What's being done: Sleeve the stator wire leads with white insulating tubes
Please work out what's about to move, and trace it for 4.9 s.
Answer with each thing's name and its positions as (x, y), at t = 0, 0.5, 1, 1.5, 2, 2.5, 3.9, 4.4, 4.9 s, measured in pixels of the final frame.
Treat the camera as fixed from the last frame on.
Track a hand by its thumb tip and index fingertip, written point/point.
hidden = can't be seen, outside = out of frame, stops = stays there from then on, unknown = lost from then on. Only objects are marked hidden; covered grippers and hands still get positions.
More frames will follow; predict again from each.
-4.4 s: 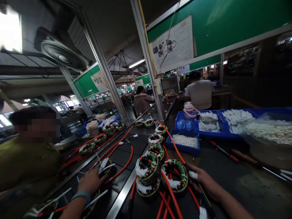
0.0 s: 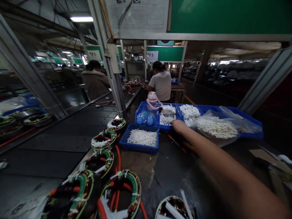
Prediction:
white insulating tube: hidden hidden (196, 168) (199, 210) hidden hidden hidden hidden hidden
right hand: (170, 126)/(171, 124) (169, 125)/(170, 123) (199, 172)/(194, 168) (205, 202)/(194, 203) (200, 218)/(191, 216) (234, 143)/(229, 135) unknown

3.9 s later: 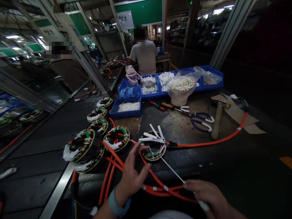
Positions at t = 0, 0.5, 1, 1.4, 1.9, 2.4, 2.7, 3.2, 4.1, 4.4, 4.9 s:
white cable tie: (172, 170) (166, 171) (176, 171) (177, 172) (178, 172) (179, 170) (179, 170) (159, 154) (165, 164) (159, 166) (169, 157)
left hand: (147, 162)/(140, 142) (156, 160)/(156, 150) (160, 160)/(158, 153) (161, 161)/(158, 155) (160, 159)/(158, 155) (159, 159)/(158, 155) (160, 159)/(158, 155) (159, 153)/(162, 148) (166, 151)/(168, 148) (167, 160)/(173, 156) (162, 160)/(160, 146)
right hand: (204, 207)/(194, 198) (192, 205)/(182, 201) (200, 207)/(190, 205) (204, 207)/(193, 201) (209, 212)/(200, 205) (207, 205)/(199, 203) (209, 210)/(198, 203) (176, 165)/(169, 165) (168, 159)/(170, 155) (170, 163)/(173, 160) (176, 152)/(171, 151)

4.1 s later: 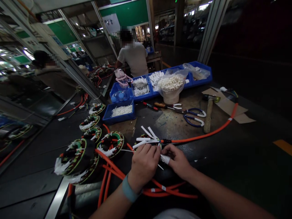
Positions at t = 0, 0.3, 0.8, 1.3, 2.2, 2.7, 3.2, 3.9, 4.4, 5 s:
stator with loose white-sleeved leads and orange cable: (147, 149) (148, 148) (148, 149) (146, 149) (145, 150) (148, 152) (145, 146) (142, 144) stops
white cable tie: (159, 165) (153, 168) (162, 158) (163, 158) (150, 169) hidden hidden hidden hidden hidden
left hand: (159, 152)/(161, 149) (160, 161)/(166, 156) (157, 161)/(153, 148) (155, 161)/(155, 156) (155, 160)/(156, 161) (142, 163)/(146, 154) (161, 161)/(151, 149) (139, 159)/(141, 150) (143, 157)/(142, 154) (147, 158)/(147, 150)
right hand: (162, 159)/(164, 156) (164, 163)/(166, 160) (168, 152)/(164, 152) (160, 155)/(156, 153) (146, 146)/(148, 147) (214, 136)/(206, 135) unknown

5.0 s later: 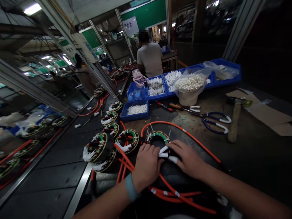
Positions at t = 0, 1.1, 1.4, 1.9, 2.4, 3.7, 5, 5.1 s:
stator with loose white-sleeved leads and orange cable: (157, 145) (159, 149) (159, 151) (161, 152) (159, 150) stops
left hand: (161, 159)/(161, 151) (152, 162)/(157, 159) (158, 165)/(158, 159) (161, 165)/(158, 162) (160, 164)/(160, 153) (161, 162)/(162, 146) (167, 159)/(166, 153) (170, 161)/(166, 152)
right hand: (177, 156)/(167, 146) (169, 145)/(168, 147) (175, 154)/(164, 148) (170, 163)/(164, 161) (173, 155)/(172, 155) (174, 164)/(170, 164) (170, 152)/(168, 152) (171, 152)/(168, 152)

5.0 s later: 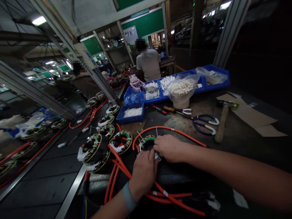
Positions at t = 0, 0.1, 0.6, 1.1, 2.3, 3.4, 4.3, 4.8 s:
white cable tie: hidden hidden hidden hidden (160, 160) (160, 153) (161, 154) (158, 155)
left hand: (156, 159)/(156, 153) (159, 161)/(156, 152) (158, 159)/(155, 150) (155, 159)/(157, 147) (154, 157)/(152, 142) (155, 158)/(159, 151) stops
right hand: (160, 152)/(158, 152) (160, 152)/(158, 152) (177, 98)/(173, 98) (186, 91)/(186, 89) (164, 163)/(162, 160) (159, 158)/(165, 153) (162, 162)/(167, 155) (160, 157)/(161, 159)

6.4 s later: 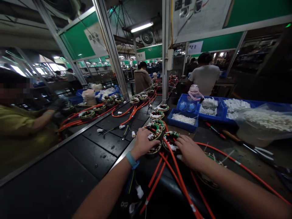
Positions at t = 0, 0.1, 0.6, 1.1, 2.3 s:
bound stator with orange cable: (153, 131) (144, 132) (75, 169) (50, 174) (26, 187)
bound stator with orange cable: (172, 141) (171, 142) (153, 143) (82, 152) (68, 154)
bound stator with orange cable: (153, 148) (153, 148) (153, 148) (153, 148) (114, 152)
bound stator with orange cable: (158, 125) (158, 125) (158, 125) (158, 125) (122, 129)
left hand: (157, 141)/(152, 137) (146, 136)/(144, 136) (81, 172)/(77, 171) (76, 171)/(73, 162) (116, 165)/(114, 155)
right hand: (181, 155)/(175, 147) (175, 156)/(173, 150) (157, 155)/(157, 150) (102, 151)/(96, 145) (122, 136)/(121, 133)

